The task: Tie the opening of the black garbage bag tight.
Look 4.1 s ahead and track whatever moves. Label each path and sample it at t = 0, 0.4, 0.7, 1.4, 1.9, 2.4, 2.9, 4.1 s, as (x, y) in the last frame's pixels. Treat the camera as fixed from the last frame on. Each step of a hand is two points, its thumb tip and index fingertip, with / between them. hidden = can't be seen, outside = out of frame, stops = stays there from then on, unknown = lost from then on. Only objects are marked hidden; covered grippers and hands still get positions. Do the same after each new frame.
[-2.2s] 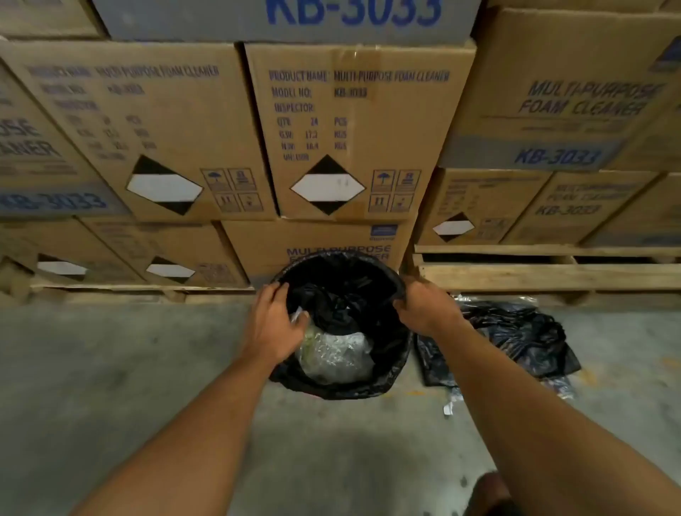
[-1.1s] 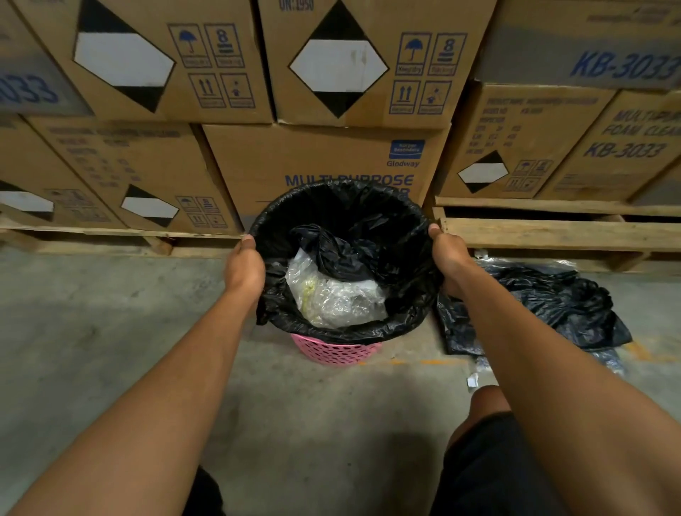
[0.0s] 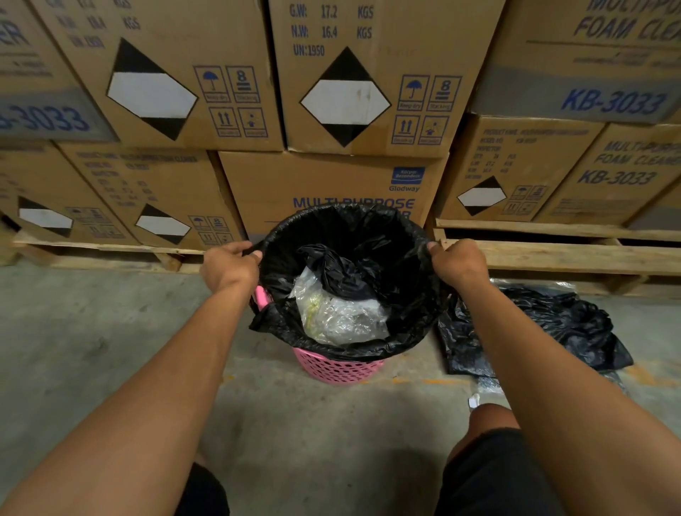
left hand: (259, 252)/(250, 245) (259, 255)/(245, 264) (242, 238)/(241, 242) (252, 211)/(243, 204) (275, 206)/(260, 190) (251, 204)/(255, 196) (308, 213)/(315, 172) (338, 201)/(336, 182)
right hand: (431, 242)/(441, 263) (440, 251)/(452, 260) (452, 223)/(446, 235) (455, 186)/(440, 202) (420, 189)/(424, 174) (422, 170)/(430, 176) (403, 165)/(403, 180) (372, 197)/(372, 184)

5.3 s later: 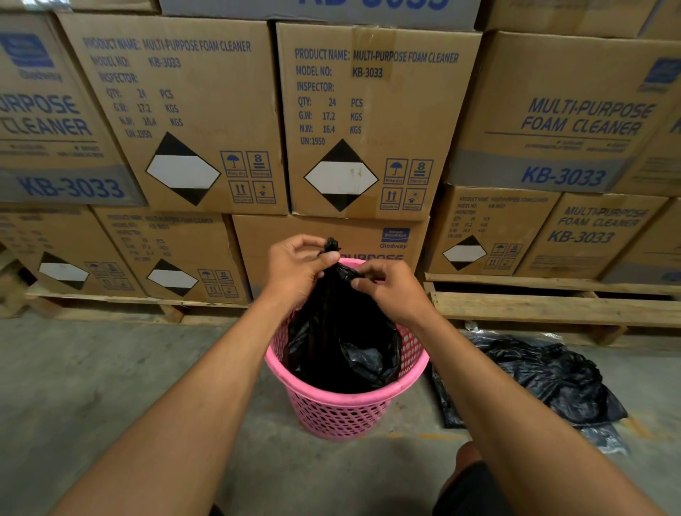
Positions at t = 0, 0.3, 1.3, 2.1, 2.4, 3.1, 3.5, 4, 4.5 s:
left hand: (338, 258)/(328, 250) (346, 260)/(342, 258) (343, 265)/(347, 263) (310, 274)/(315, 274) (291, 287)/(294, 290) (330, 276)/(328, 276) (323, 280)/(329, 272) (311, 296)/(317, 290) (339, 292)/(338, 283)
right hand: (352, 282)/(350, 277) (353, 265)/(349, 262) (350, 261)/(349, 254) (374, 275)/(373, 279) (393, 297)/(393, 303) (368, 275)/(367, 276) (365, 291)/(360, 287) (382, 304)/(379, 301) (356, 288)/(366, 283)

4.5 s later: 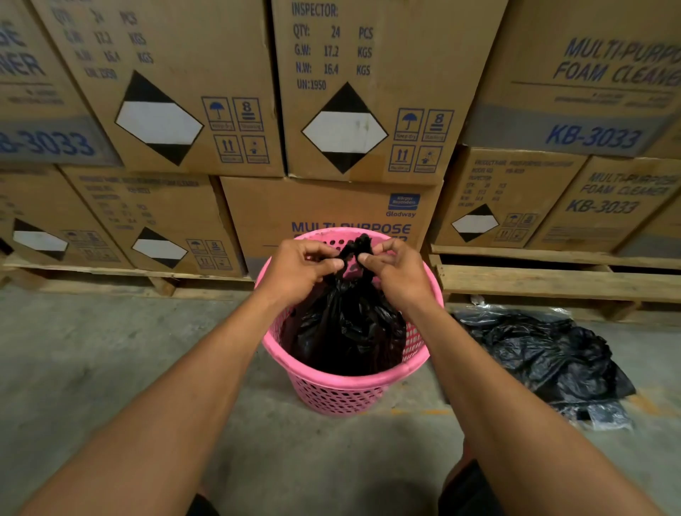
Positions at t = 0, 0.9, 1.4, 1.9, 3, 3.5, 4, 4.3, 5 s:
filled black garbage bag: (345, 320) (345, 326) (344, 328) (344, 326) (344, 325) (340, 322) (339, 322) (342, 321) (348, 301)
left hand: (342, 265)/(341, 254) (351, 262)/(355, 257) (342, 260)/(348, 259) (338, 264)/(341, 254) (336, 259)/(334, 238) (272, 297)/(256, 270) (269, 293)/(259, 268) (261, 291)/(258, 269) (259, 292)/(256, 270)
right hand: (361, 260)/(372, 255) (365, 263)/(358, 257) (353, 266)/(353, 258) (357, 264)/(358, 265) (343, 270)/(350, 258) (349, 267)/(351, 250) (351, 273)/(352, 249) (355, 261)/(350, 249) (369, 196)/(362, 183)

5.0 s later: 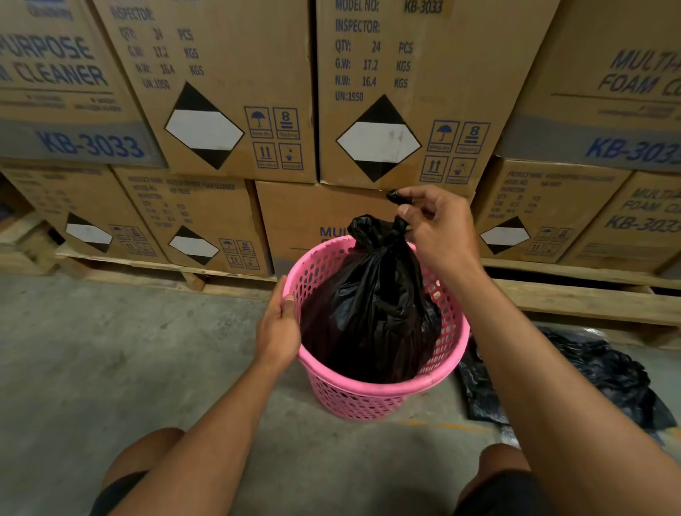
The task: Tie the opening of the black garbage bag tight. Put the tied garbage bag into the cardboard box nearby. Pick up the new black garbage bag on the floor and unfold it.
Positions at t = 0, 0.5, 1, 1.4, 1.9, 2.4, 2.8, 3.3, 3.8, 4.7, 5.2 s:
filled black garbage bag: (375, 309) (390, 198) hidden hidden hidden hidden outside outside outside outside outside
left hand: (287, 294)/(285, 273) (279, 253)/(266, 252) outside unknown
right hand: (401, 206)/(394, 194) (426, 96)/(416, 81) unknown

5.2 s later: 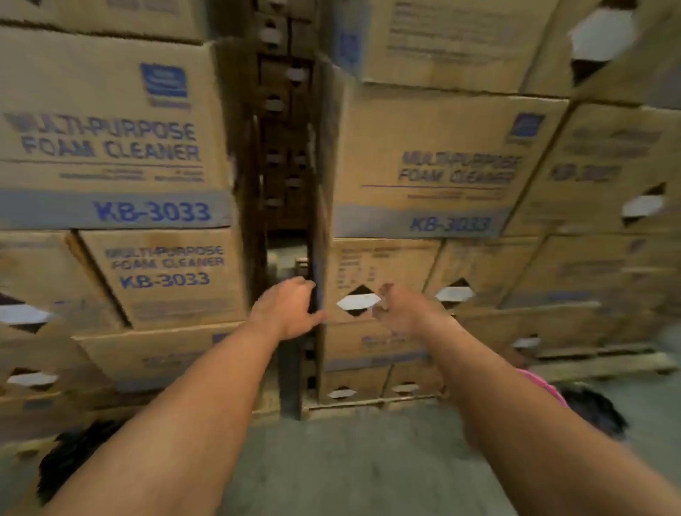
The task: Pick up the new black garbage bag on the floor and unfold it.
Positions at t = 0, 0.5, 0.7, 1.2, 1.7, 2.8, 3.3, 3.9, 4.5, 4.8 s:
empty black garbage bag: (594, 411) (594, 411) (594, 411) (594, 411) (594, 411) (594, 411) (585, 422) (600, 408) (616, 385) (627, 381)
left hand: (329, 311)/(315, 283) outside/(637, 295) outside outside outside (610, 405)/(591, 393) (566, 417)/(557, 406) (578, 398)/(574, 395) (590, 381)/(591, 377) (589, 371)/(591, 371)
right hand: (371, 306)/(380, 299) outside outside outside outside (637, 403)/(630, 397) (594, 412)/(587, 401) (610, 391)/(605, 389) (623, 362)/(617, 360) (631, 351)/(625, 350)

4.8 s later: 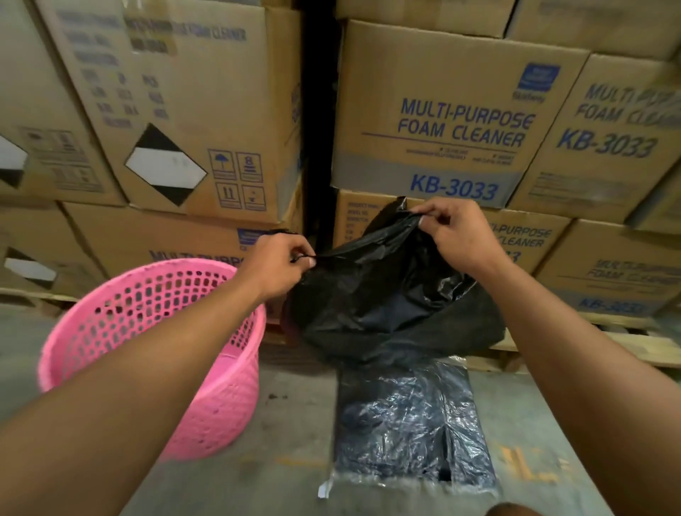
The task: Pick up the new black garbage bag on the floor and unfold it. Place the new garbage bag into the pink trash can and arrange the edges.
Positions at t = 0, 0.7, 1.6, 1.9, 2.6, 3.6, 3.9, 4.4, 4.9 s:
empty black garbage bag: (388, 293) (233, 210) (136, 305) (151, 304) (138, 287) (146, 325) (157, 334) (138, 302) (76, 262)
left hand: (314, 261)/(315, 260) (76, 121)/(77, 112) outside (80, 259)/(68, 201) (33, 200)/(48, 192) (52, 250)/(67, 242) (76, 265)/(88, 258) (33, 230)/(45, 212) outside
right hand: (421, 217)/(408, 214) (220, 28)/(194, 19) (107, 174)/(80, 171) (109, 170)/(71, 164) (160, 170)/(132, 164) (199, 252)/(184, 256) (215, 281)/(205, 288) (160, 200)/(148, 201) (124, 187)/(106, 189)

